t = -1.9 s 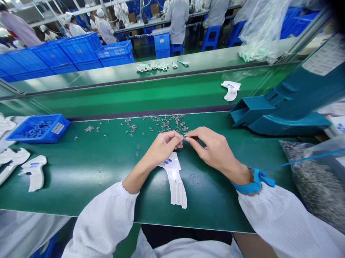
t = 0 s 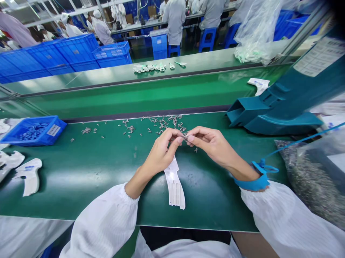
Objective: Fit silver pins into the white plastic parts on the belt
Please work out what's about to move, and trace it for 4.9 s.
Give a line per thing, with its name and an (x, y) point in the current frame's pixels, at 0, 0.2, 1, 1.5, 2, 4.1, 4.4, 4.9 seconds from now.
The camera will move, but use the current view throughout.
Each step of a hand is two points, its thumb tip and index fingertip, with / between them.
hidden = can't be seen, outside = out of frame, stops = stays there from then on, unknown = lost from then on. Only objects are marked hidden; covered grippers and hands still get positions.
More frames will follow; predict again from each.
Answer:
small clump of silver pins: (184, 138) (184, 138) (185, 139) (183, 136) (183, 135) outside hidden hidden
left hand: (182, 139)/(184, 139) (182, 140)/(184, 139) (185, 141)/(184, 138) (182, 137)/(181, 136) (183, 136)/(183, 135) (168, 126)/(172, 133) (162, 126)/(167, 132) (166, 130)/(170, 136)
right hand: (187, 138)/(186, 140) (185, 139)/(185, 141) (186, 139)/(185, 144) (185, 138)/(183, 137) (183, 138)/(185, 136) outside (306, 71)/(289, 75) (190, 144)/(192, 147)

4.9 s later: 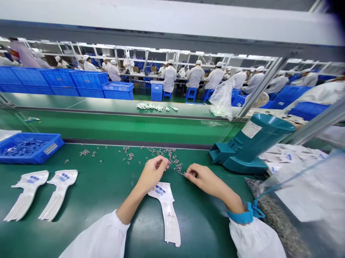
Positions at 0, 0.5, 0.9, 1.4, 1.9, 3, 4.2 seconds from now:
small silver pin: (183, 174) (179, 170) (178, 168) (277, 116) hidden hidden hidden
left hand: (169, 160)/(171, 165) (178, 172)/(181, 173) (178, 169)/(179, 172) (175, 164)/(176, 167) (166, 164)/(168, 166) (175, 226)/(168, 201) (176, 230)/(169, 205)
right hand: (185, 175)/(187, 178) (180, 173)/(180, 172) (179, 171)/(179, 167) (273, 120)/(272, 118) (195, 181)/(193, 179) (172, 213)/(171, 219) (188, 183)/(185, 181)

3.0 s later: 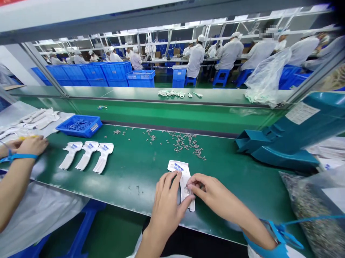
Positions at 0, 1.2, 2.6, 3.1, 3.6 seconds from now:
right hand: (188, 183)/(187, 189) (206, 164)/(203, 163) (189, 187)/(188, 182) (190, 186)/(186, 184) (189, 184)/(192, 177)

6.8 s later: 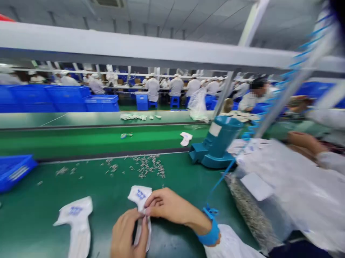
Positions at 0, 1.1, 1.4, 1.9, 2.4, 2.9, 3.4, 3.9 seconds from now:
white plastic handle shell: (142, 206) (135, 215) (131, 218) (126, 224) (127, 225) (123, 224) (125, 222) (125, 222)
small silver pin: hidden hidden hidden hidden (157, 200) (145, 226) (145, 224) (147, 223)
left hand: (143, 222)/(145, 218) (150, 235)/(146, 213) (151, 236)/(146, 214) (151, 233)/(141, 218) (151, 234)/(142, 217) (147, 234)/(146, 230) (154, 237)/(143, 213) (154, 236)/(142, 214)
right hand: (142, 218)/(144, 213) (147, 220)/(151, 228) (150, 217)/(151, 221) (167, 191)/(162, 188) (157, 200)/(157, 204) (143, 226)/(147, 233) (145, 220)/(149, 228) (146, 219)/(150, 227)

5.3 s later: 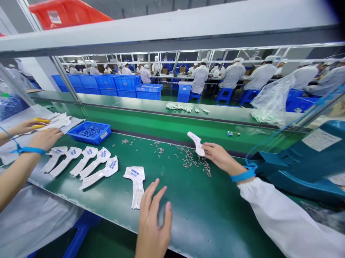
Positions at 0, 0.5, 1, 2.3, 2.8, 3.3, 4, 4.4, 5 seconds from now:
white plastic handle shell: (197, 143) (290, 147) stops
white plastic handle shell: (137, 185) (152, 190) (182, 198) (183, 197) (189, 213) stops
small silver pin: hidden hidden hidden (206, 178) (200, 181) (201, 179) (197, 179) stops
left hand: (165, 203)/(167, 188) (156, 209)/(156, 194) (182, 221)/(187, 208) (194, 200)/(199, 186) (199, 184)/(200, 182) (199, 184)/(201, 180) (193, 177)/(195, 189) (197, 175)/(195, 176) (195, 175)/(196, 182)
right hand: (201, 146)/(200, 143) (211, 161)/(206, 159) (215, 171)/(208, 165) (208, 177)/(206, 182) (200, 181)/(199, 185) (201, 180)/(201, 184) (202, 182)/(198, 183) (202, 178)/(201, 179) (201, 179)/(197, 181)

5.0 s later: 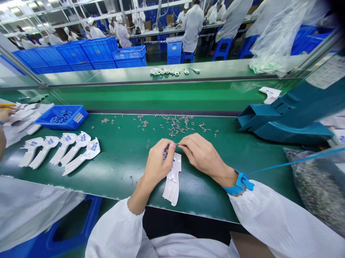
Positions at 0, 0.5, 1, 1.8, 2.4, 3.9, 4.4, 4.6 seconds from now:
small silver pin: (177, 145) (178, 151) (179, 144) (183, 140) (179, 140) (169, 176) (172, 181) (172, 183)
left hand: (174, 144)/(177, 151) (177, 145)/(169, 161) (178, 149)/(178, 144) (179, 140)/(181, 151) (181, 142)/(178, 143) (167, 182)/(171, 179) (179, 203)/(173, 179) (182, 200)/(172, 179)
right hand: (181, 147)/(178, 149) (185, 152)/(176, 155) (183, 144)/(183, 146) (187, 142)/(181, 142) (183, 141)/(179, 143) (169, 179)/(173, 182) (170, 182)/(174, 187) (172, 181)/(175, 188)

